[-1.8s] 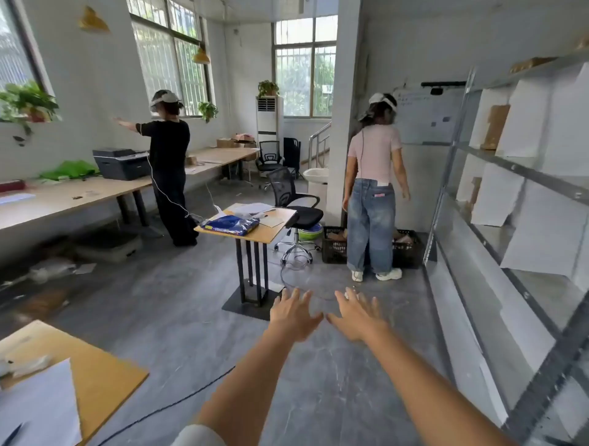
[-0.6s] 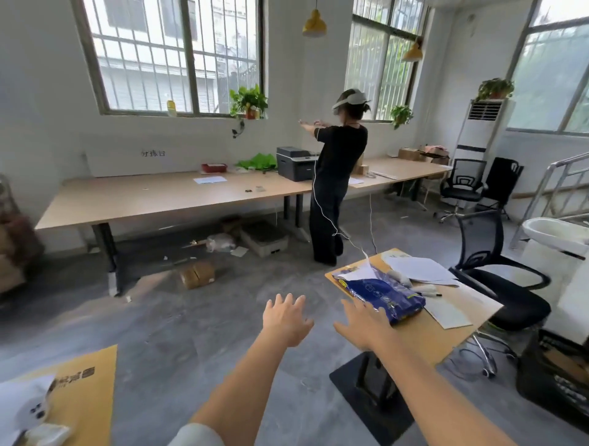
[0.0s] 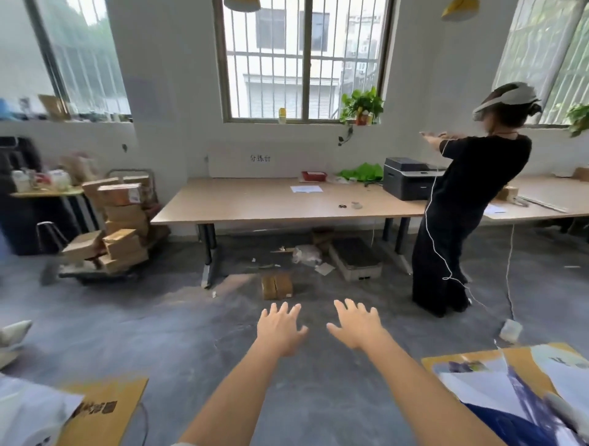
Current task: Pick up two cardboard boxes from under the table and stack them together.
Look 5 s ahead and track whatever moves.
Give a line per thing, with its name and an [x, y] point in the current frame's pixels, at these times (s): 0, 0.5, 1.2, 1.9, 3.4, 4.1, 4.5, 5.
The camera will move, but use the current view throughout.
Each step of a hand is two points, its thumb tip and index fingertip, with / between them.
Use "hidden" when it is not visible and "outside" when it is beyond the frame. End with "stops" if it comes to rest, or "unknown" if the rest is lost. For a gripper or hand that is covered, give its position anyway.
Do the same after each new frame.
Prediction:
narrow taped cardboard box: [269, 287] [269, 287] [269, 287] [269, 287] [270, 287] [268, 262] [268, 243] [275, 224]
left hand: [306, 323]/[298, 301] [280, 256]/[275, 247] [274, 213]/[270, 210] [271, 216]/[268, 214] [267, 281]/[264, 282] [268, 252]/[262, 256] [269, 232]/[259, 235] [276, 212]/[271, 215]
right hand: [328, 323]/[338, 300] [292, 254]/[298, 244] [281, 214]/[283, 208] [275, 216]/[277, 213] [271, 282]/[276, 279] [275, 256]/[277, 257] [275, 235]/[278, 236] [275, 214]/[281, 223]

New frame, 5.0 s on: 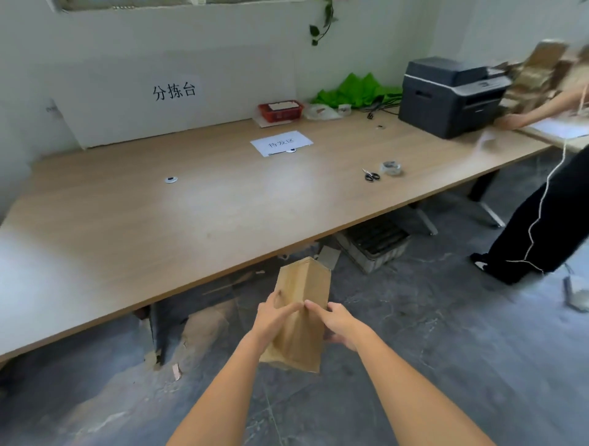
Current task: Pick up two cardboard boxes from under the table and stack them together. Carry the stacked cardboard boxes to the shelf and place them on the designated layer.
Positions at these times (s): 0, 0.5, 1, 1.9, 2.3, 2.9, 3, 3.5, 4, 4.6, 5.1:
narrow taped cardboard box: [299, 315] [506, 355] outside hidden hidden hidden hidden hidden hidden hidden hidden
left hand: [306, 297]/[280, 288] [527, 346]/[489, 320] unknown
right hand: [303, 301]/[315, 306] [546, 359]/[515, 344] unknown

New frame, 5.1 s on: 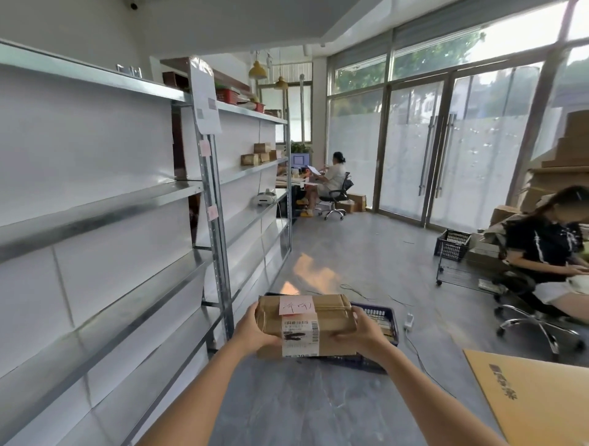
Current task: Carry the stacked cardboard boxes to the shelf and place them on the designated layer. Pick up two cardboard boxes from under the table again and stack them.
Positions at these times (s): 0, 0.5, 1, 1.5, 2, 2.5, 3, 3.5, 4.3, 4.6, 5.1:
narrow taped cardboard box: [306, 326] [297, 254] [268, 209] [216, 180] [171, 181] [172, 179] [175, 179] [175, 179] hidden hidden hidden
left hand: [290, 344]/[267, 305] [286, 263]/[268, 242] [262, 216]/[242, 204] [212, 187]/[191, 175] [167, 184]/[147, 179] [167, 187]/[151, 184] [187, 202]/[167, 193] [184, 246]/[156, 244] outside unknown
right hand: [333, 338]/[344, 311] [314, 265]/[323, 249] [280, 215]/[286, 204] [231, 184]/[233, 173] [184, 180]/[182, 174] [186, 181]/[184, 175] [206, 194]/[199, 186] [193, 240]/[174, 232] outside unknown

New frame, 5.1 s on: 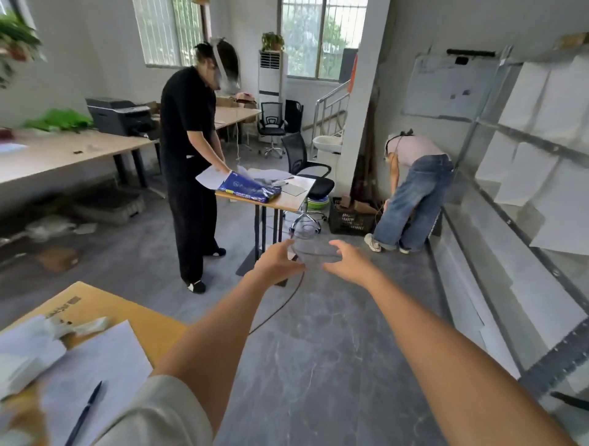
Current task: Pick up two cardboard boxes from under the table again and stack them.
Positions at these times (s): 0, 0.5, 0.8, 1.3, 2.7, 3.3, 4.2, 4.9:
left hand: [303, 266]/[294, 242] [271, 202]/[260, 188] [246, 190]/[235, 180] [207, 171]/[194, 165] [71, 158]/[54, 156] [35, 162]/[20, 162] [39, 200]/[28, 201] [56, 255]/[45, 257]
right hand: [320, 266]/[331, 242] [282, 201]/[287, 189] [256, 185]/[258, 175] [216, 166]/[215, 159] [78, 153]/[76, 150] [51, 158]/[49, 155] [43, 196]/[43, 193] [60, 248]/[61, 243]

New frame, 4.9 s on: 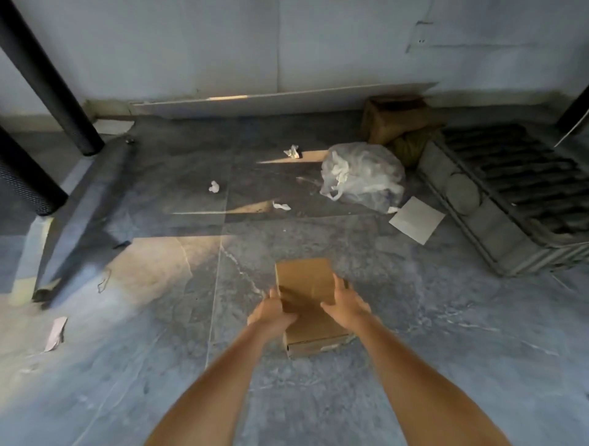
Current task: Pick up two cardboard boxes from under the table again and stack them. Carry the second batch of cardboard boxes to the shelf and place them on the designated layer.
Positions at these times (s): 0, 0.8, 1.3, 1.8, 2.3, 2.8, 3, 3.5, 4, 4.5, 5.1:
wide cardboard box: [311, 304] [324, 288] hidden hidden hidden hidden hidden hidden hidden hidden hidden
left hand: [298, 314]/[279, 288] [314, 296]/[278, 267] unknown
right hand: [321, 301]/[337, 271] [391, 277]/[368, 251] unknown

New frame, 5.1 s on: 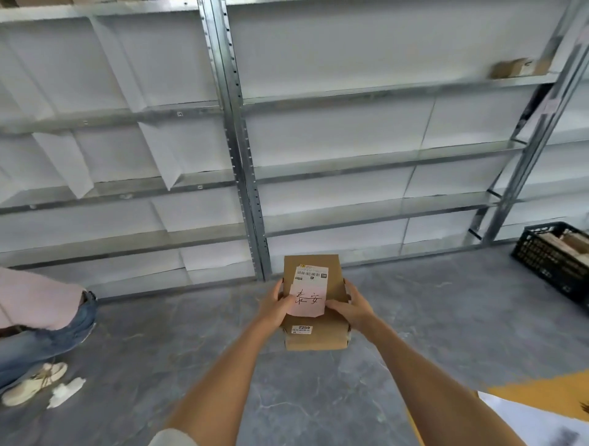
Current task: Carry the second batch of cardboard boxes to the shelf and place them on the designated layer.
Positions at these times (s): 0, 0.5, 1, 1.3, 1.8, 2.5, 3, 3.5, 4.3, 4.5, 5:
wide cardboard box: [314, 302] [322, 238] [364, 196] [403, 184] [476, 167] [565, 158] [584, 147] [557, 135] [517, 126] [512, 126] [503, 132]
left hand: [294, 298]/[287, 279] [308, 231]/[301, 220] [354, 187]/[351, 180] [393, 174]/[393, 169] [468, 158]/[469, 153] [557, 145]/[549, 144] [574, 136]/[562, 133] [543, 128]/[530, 129] [512, 133]/[501, 129] [513, 132]/[496, 130] [500, 136]/[488, 135]
right hand: [325, 301]/[339, 279] [331, 237]/[345, 224] [371, 194]/[385, 188] [409, 183]/[424, 178] [483, 164]/[506, 163] [568, 167]/outside outside [583, 137]/[582, 134] [531, 122]/[524, 121] [525, 131]/[519, 121] [516, 135]/[513, 130]

